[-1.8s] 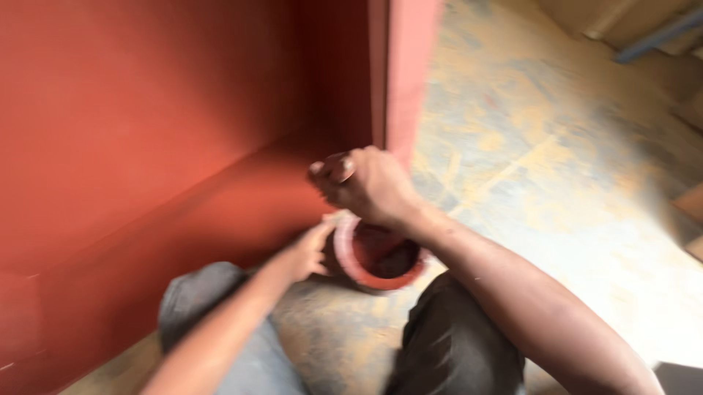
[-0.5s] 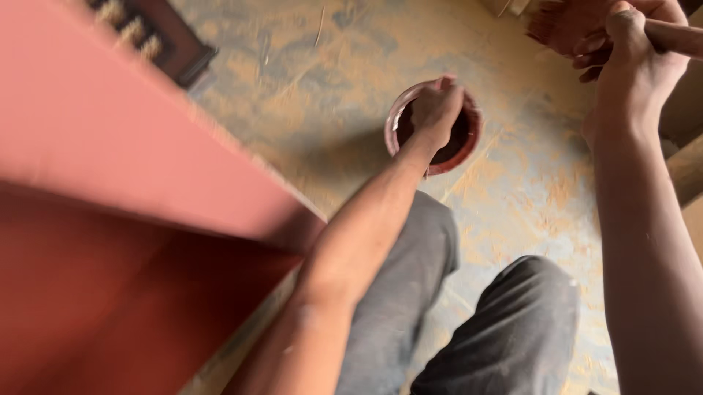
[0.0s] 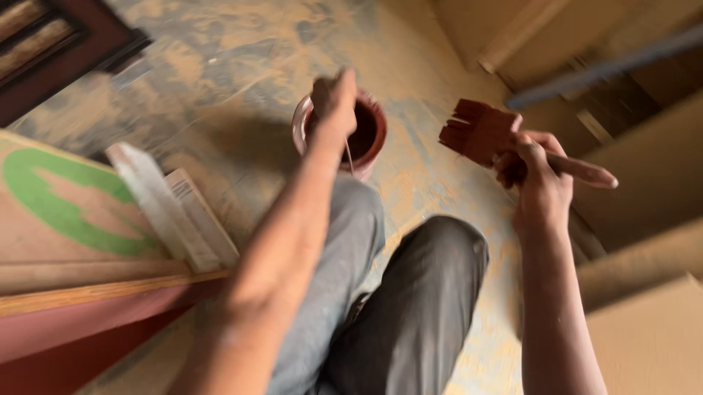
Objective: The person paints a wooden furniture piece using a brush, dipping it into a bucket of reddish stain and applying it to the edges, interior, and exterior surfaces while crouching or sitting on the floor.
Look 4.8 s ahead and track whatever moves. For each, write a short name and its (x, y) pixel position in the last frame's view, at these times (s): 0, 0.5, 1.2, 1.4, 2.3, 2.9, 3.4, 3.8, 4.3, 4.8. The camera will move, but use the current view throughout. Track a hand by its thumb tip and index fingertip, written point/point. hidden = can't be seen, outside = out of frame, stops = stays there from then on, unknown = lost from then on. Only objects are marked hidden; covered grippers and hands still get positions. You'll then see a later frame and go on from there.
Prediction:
wide paintbrush coated in red stain: (511, 145) outside outside outside outside outside outside outside outside outside
small red-stained paint bucket: (339, 132) (240, 40) outside outside outside outside outside outside hidden hidden
left hand: (348, 62)/(348, 80) (276, 1)/(290, 22) outside (198, 15)/(187, 3) (152, 141)/(127, 115) outside outside outside outside outside
right hand: (526, 140)/(523, 142) outside outside outside outside outside outside outside outside outside

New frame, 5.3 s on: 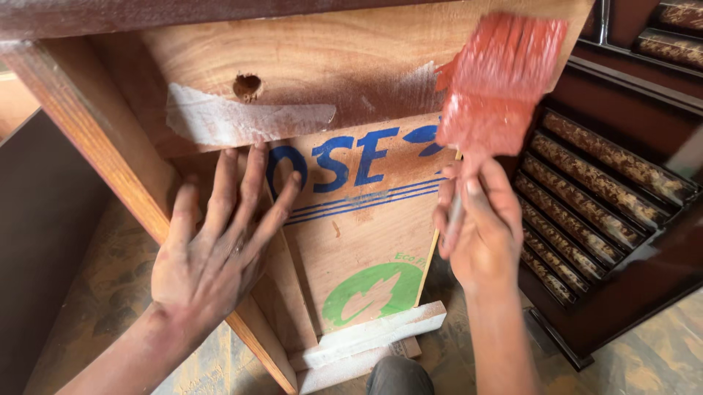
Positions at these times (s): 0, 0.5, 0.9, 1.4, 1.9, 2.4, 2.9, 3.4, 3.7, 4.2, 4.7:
wide paintbrush coated in red stain: (481, 132) (485, 119) (477, 123) (472, 88) (434, 108) (324, 121) (462, 102) (246, 180) (287, 155) (241, 171) (303, 145)
left hand: (258, 237)/(291, 173) (258, 242)/(288, 175) (259, 245)/(292, 172) (259, 237)/(290, 171) (260, 243)/(285, 179) (259, 238)/(271, 217) (256, 240)/(263, 242) (240, 241)/(238, 267) (234, 243)/(215, 258) (237, 239)/(220, 256) (226, 239)/(218, 258)
right hand: (471, 180)/(464, 157) (463, 157)/(448, 139) (462, 159)/(448, 137) (458, 139)/(442, 112) (419, 148)/(403, 146) (338, 164)/(323, 170) (440, 141)/(430, 136) (267, 212)/(276, 219) (285, 199)/(291, 207) (250, 203)/(258, 210) (302, 199)/(313, 189)

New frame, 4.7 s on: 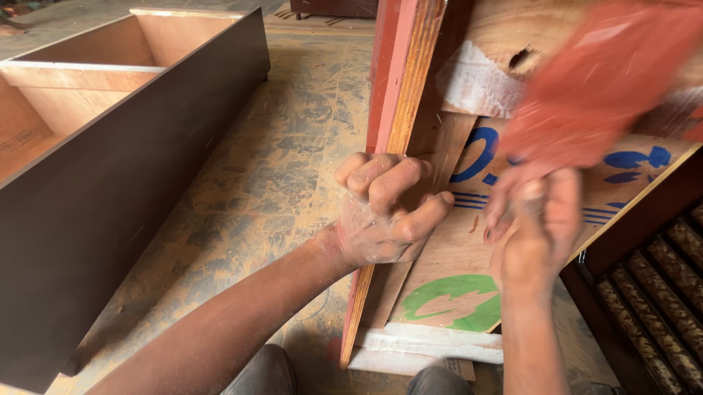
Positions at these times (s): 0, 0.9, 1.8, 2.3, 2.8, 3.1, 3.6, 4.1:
wide paintbrush coated in red stain: (552, 132) (475, 110) (521, 143) outside (489, 161) (542, 138) (471, 142) (534, 310)
left hand: (430, 196)/(453, 208) (430, 208)/(450, 202) (441, 202)/(473, 167) (441, 190)/(458, 176) (362, 228)/(374, 216) (440, 216)/(436, 209) (437, 222)/(434, 214) (437, 232)/(449, 216)
right hand: (537, 182)/(527, 177) (475, 148)/(460, 164) (549, 177)/(538, 178) outside/(697, 195) (506, 189)/(490, 189) (518, 167)/(507, 163) (480, 168)/(473, 175) (562, 356)/(561, 334)

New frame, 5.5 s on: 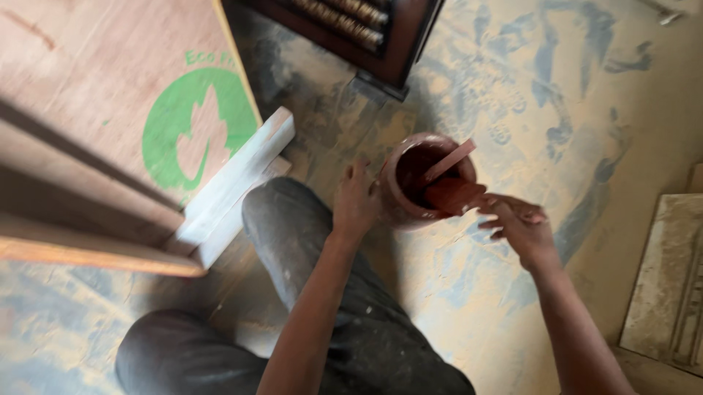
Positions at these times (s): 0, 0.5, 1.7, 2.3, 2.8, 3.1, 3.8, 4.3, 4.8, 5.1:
wide paintbrush coated in red stain: (475, 199) (494, 198) outside outside outside outside outside outside outside outside
left hand: (373, 185)/(365, 160) (382, 197)/(382, 169) outside outside outside outside outside outside outside outside
right hand: (493, 201)/(481, 198) (515, 196)/(502, 196) outside outside outside outside outside outside outside outside

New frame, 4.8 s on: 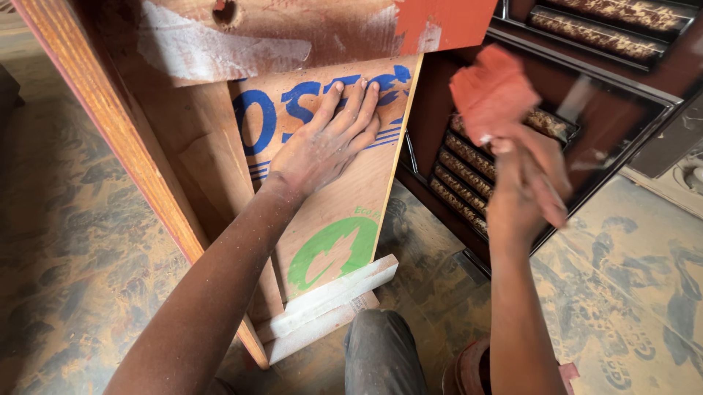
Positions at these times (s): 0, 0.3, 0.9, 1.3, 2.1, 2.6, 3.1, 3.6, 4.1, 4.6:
wide paintbrush coated in red stain: (502, 118) (497, 95) (357, 76) (487, 48) (524, 47) (449, 55) (466, 117) (259, 133) (388, 101) (428, 53)
left hand: (354, 144)/(373, 105) (353, 147)/(371, 109) (348, 155)/(371, 125) (350, 146)/(368, 112) (349, 149)/(367, 113) (352, 149)/(371, 113) (348, 147)/(366, 112) (316, 159)/(320, 126) (279, 212)/(299, 167) (243, 212)/(262, 186)
right hand: (507, 135)/(507, 129) (509, 115)/(526, 102) (385, 135)/(372, 110) (472, 67)/(472, 59) (496, 76)/(500, 68) (447, 86)/(446, 80) (483, 136)/(494, 125) (283, 164)/(264, 141) (393, 122)/(404, 98) (429, 76)/(452, 59)

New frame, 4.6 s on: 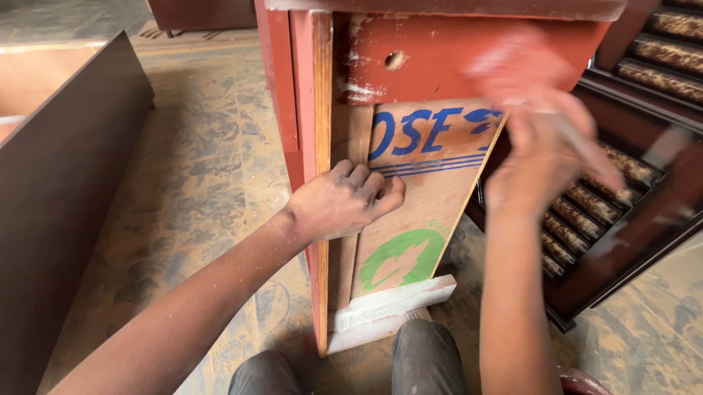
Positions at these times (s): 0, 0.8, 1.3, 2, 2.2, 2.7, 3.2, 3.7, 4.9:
wide paintbrush coated in red stain: (538, 93) (452, 92) (427, 119) (419, 117) (433, 97) (388, 189) (438, 142) (410, 141) (373, 178)
left hand: (369, 199)/(390, 180) (372, 205)/(395, 190) (371, 203)/(379, 188) (366, 204)/(372, 188) (366, 209)/(371, 192) (366, 225)/(370, 210) (361, 224)/(368, 211) (362, 231)/(370, 219) (361, 231)/(366, 223)
right hand: (537, 111)/(558, 99) (458, 119)/(463, 102) (446, 149)/(454, 132) (440, 148)/(450, 131) (433, 130)/(446, 112) (400, 198)/(402, 189) (431, 177)/(438, 167) (426, 162)/(427, 155) (380, 211)/(372, 198)

